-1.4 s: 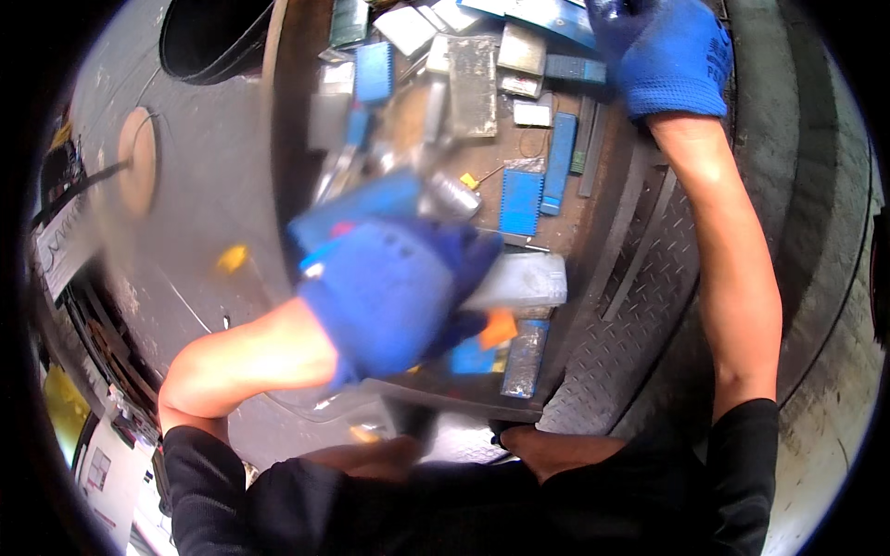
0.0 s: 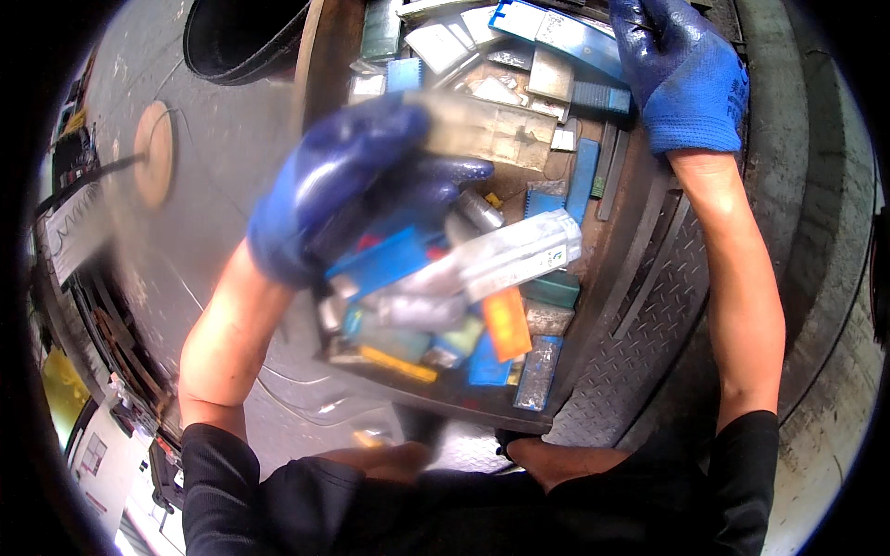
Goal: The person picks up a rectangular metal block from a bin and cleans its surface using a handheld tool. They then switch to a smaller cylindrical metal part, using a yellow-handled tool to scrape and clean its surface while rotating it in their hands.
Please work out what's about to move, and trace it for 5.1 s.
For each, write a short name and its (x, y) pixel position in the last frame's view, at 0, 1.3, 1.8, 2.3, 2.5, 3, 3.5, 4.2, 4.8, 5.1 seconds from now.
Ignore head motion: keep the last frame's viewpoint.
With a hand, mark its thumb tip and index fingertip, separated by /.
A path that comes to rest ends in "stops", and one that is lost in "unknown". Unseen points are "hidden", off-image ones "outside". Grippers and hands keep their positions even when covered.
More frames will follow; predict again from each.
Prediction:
clear plastic insert case: (484, 131) (394, 258) (346, 408) (331, 419) (340, 412) (334, 415) (354, 403) (367, 408) (344, 390) (350, 370)
left hand: (413, 127)/(455, 104) (332, 275)/(359, 239) (358, 457)/(347, 413) (304, 515)/(296, 362) (323, 501)/(298, 378) (298, 539)/(298, 368) (336, 490)/(292, 398) (355, 528)/(315, 462) (325, 513)/(298, 379) (358, 437)/(353, 360)
right hand: outside/(632, 2) (455, 233)/(498, 207) (400, 443)/(436, 428) (464, 439)/(503, 438) (473, 433)/(503, 429) (491, 420)/(521, 420) (499, 402)/(520, 402) (500, 393)/(513, 390) (495, 415)/(513, 415) (479, 425)/(500, 427)

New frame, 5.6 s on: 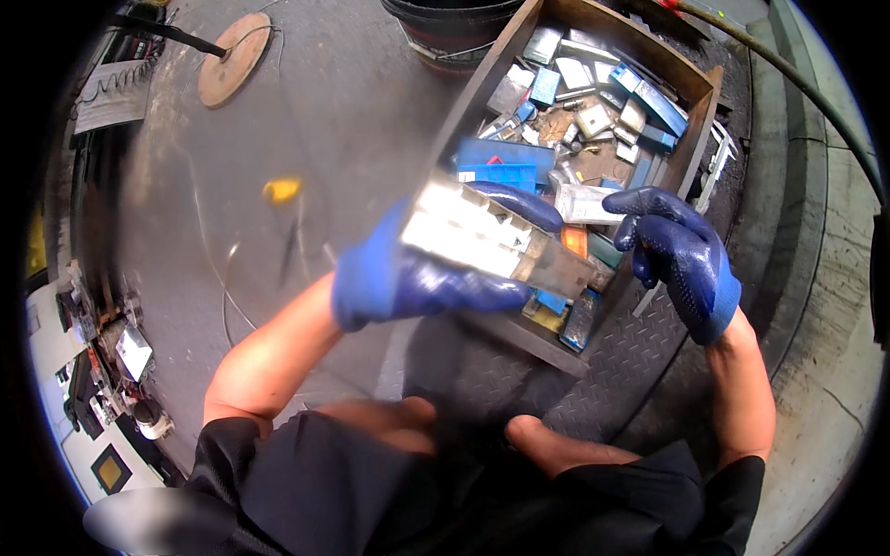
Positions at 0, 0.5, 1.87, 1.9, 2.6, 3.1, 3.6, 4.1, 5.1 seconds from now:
clear plastic insert case: (489, 239) (511, 255) (518, 251) (518, 250) (519, 249) (524, 253) stops
yellow-handled torx key: hidden hidden hidden hidden hidden (624, 287) (615, 282) (612, 251) hidden
left hand: (504, 282)/(529, 271) (531, 304)/(564, 246) (531, 331)/(547, 257) (530, 330)/(547, 256) (538, 326)/(552, 248) (535, 335)/(555, 246) (536, 332)/(555, 245) (542, 324)/(549, 234) (519, 323)/(533, 258)
right hand: (641, 211)/(615, 207) (620, 284)/(600, 245) (597, 293)/(585, 263) (598, 293)/(585, 264) (590, 302)/(575, 272) (600, 291)/(582, 260) (594, 288)/(572, 260) (591, 260)/(573, 232) (615, 245)/(582, 241)

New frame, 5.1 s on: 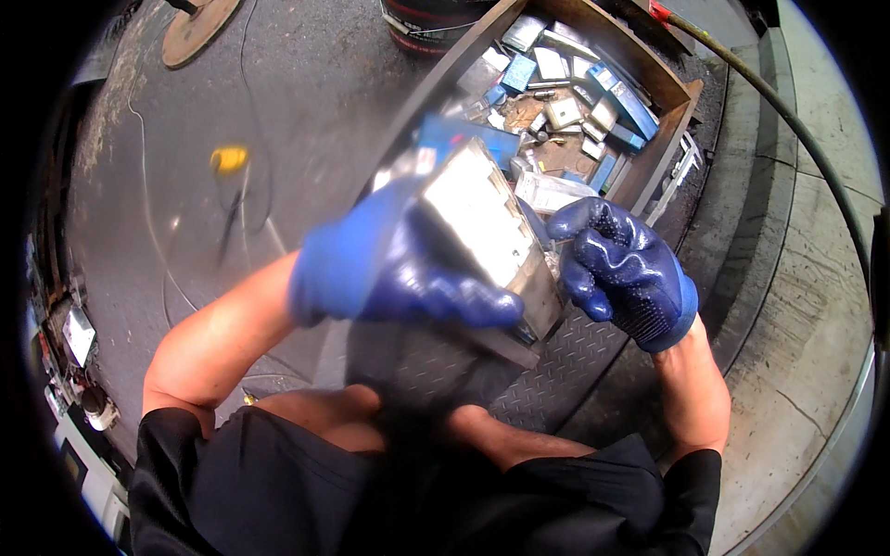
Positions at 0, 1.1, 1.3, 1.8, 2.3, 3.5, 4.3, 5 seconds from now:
clear plastic insert case: (489, 234) (492, 233) (492, 234) (486, 237) (484, 237) (462, 241) (492, 230) (492, 230)
left hand: (478, 313)/(494, 244) (490, 322)/(521, 235) (484, 322)/(521, 238) (477, 319)/(523, 233) (474, 320)/(520, 233) (453, 258)/(447, 256) (521, 290)/(523, 250) (485, 266)/(480, 264)
right hand: (589, 238)/(549, 230) (613, 243)/(563, 236) (614, 247)/(566, 240) (593, 249)/(558, 242) (590, 262)/(562, 240) (617, 223)/(580, 212) (586, 234)/(548, 222) (539, 252)/(514, 240)

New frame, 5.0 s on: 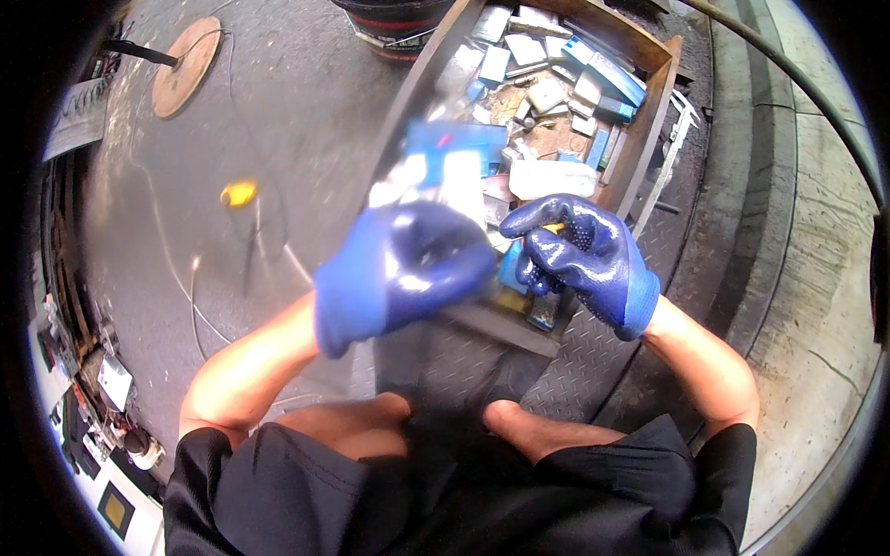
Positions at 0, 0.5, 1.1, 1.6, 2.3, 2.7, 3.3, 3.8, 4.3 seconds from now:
wooden drawer of small boxes: (523, 158) (523, 158) (527, 157) (531, 164) (532, 167) (541, 158) stops
left hand: (482, 261)/(480, 259) (328, 166)/(338, 164) (363, 183)/(381, 184) (380, 222)/(392, 202) (385, 186)/(394, 193) (386, 200)/(391, 194) (312, 275)/(311, 279) (321, 273)/(319, 277) (323, 276)/(318, 277)
right hand: (533, 239)/(509, 231) (579, 219)/(561, 170) (603, 175)/(588, 152) (625, 166)/(612, 143) (623, 165)/(613, 142) (596, 185)/(574, 154) (624, 223)/(594, 206) (648, 266)/(621, 243) (592, 251)/(561, 225)

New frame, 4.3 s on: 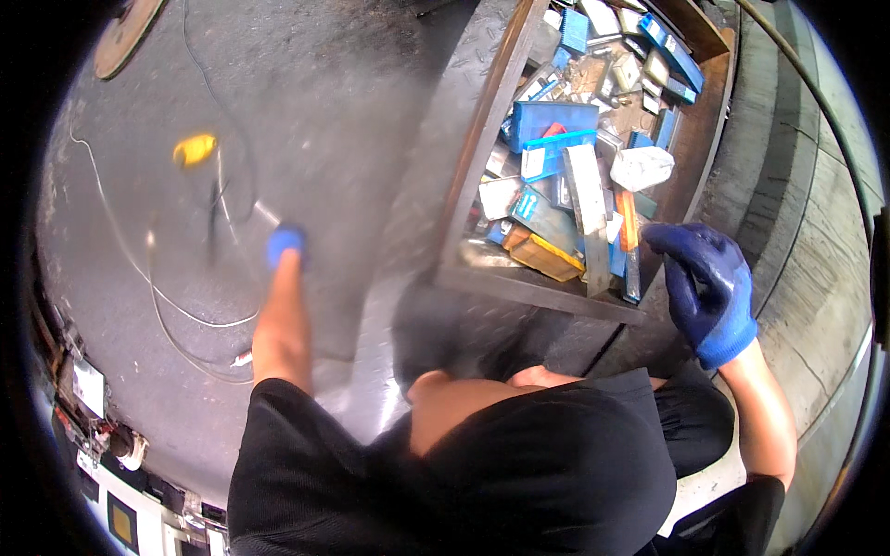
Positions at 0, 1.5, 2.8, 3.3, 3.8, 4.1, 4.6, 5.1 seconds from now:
cylindrical metal boring bar: (273, 220) outside hidden hidden (841, 426) (812, 449) hidden hidden
left hand: (298, 231)/(290, 232) outside unknown
right hand: (679, 261)/(660, 233) (625, 496)/(606, 402) unknown

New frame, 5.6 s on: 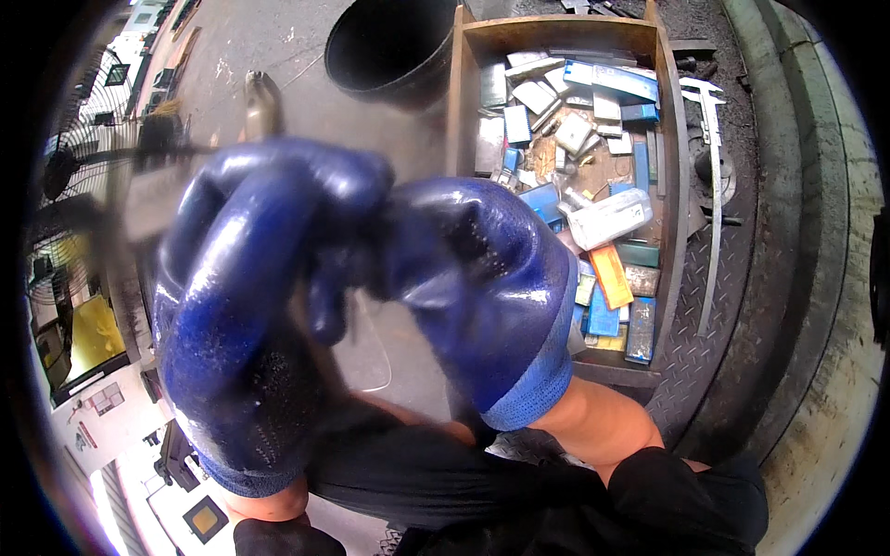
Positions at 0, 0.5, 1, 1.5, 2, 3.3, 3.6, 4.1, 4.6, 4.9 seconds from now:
cylindrical metal boring bar: (289, 250) (341, 212) (261, 285) (264, 327) (284, 314) (261, 375) (269, 388) (288, 356) (291, 338) (287, 341)
yellow-handled torx key: (433, 200) (454, 165) (393, 148) (385, 176) (420, 166) (394, 322) (423, 344) (428, 312) (436, 254) (419, 271)
yellow-handled torx key: hidden hidden hidden hidden hidden (550, 189) (521, 229) (462, 225) (475, 166) (449, 181)
left hand: (238, 261)/(320, 170) (288, 143)/(335, 157) (227, 289)/(209, 205) (265, 304)/(233, 222) (259, 313)/(228, 223) (240, 322)/(330, 329) (220, 332)/(324, 312) (302, 331)/(264, 212) (310, 299)/(364, 280) (343, 311)/(382, 273)
right hand: (384, 237)/(382, 220) (472, 190)/(454, 149) (588, 151)/(589, 150) (598, 164)/(600, 160) (605, 139)/(606, 133) (573, 194)/(511, 147) (544, 236)/(483, 184) (464, 243)/(426, 208) (500, 203)/(473, 141) (485, 221)/(453, 165)

